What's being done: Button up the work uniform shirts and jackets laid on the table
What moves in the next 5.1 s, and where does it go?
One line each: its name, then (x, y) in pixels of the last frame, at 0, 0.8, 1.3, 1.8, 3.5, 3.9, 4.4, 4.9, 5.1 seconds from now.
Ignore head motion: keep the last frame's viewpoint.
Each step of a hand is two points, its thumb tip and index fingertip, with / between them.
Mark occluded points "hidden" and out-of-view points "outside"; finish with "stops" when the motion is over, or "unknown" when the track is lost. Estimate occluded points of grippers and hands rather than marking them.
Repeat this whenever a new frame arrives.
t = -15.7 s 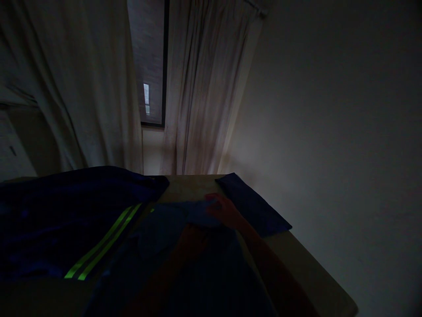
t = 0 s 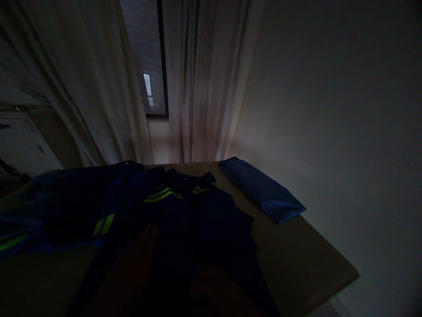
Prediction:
navy short-sleeved shirt with green chest stripes: (181, 242) (176, 234) (185, 232) hidden (174, 232) (175, 229) (175, 229) (180, 231) (182, 230)
left hand: (146, 257)/(155, 233) (183, 251)/(186, 229) (186, 267)/(190, 241) (185, 266)/(190, 241) unknown
right hand: (200, 294)/(192, 289) (254, 190)/(248, 185) (260, 191)/(254, 187) unknown

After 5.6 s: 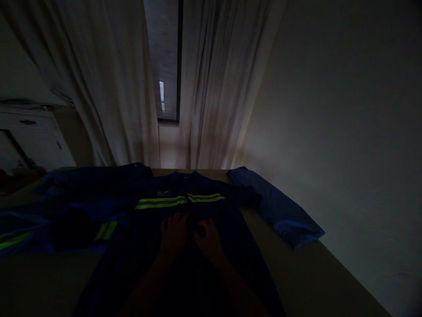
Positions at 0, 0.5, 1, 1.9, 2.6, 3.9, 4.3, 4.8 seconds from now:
navy short-sleeved shirt with green chest stripes: (183, 242) (186, 234) (184, 235) (185, 237) (181, 241) stops
left hand: (183, 225)/(189, 214) (187, 214)/(187, 214) (186, 211)/(188, 213) (185, 215)/(192, 211) (189, 226)/(192, 227) (190, 229)/(195, 218) (185, 240)/(192, 237) (188, 263)/(194, 263)
right hand: (195, 229)/(196, 226) (191, 217)/(191, 216) (190, 216)/(190, 215) (197, 212)/(195, 213) (192, 241)/(196, 239) (203, 224)/(201, 218) (209, 237)/(203, 233) (198, 251)/(197, 234)

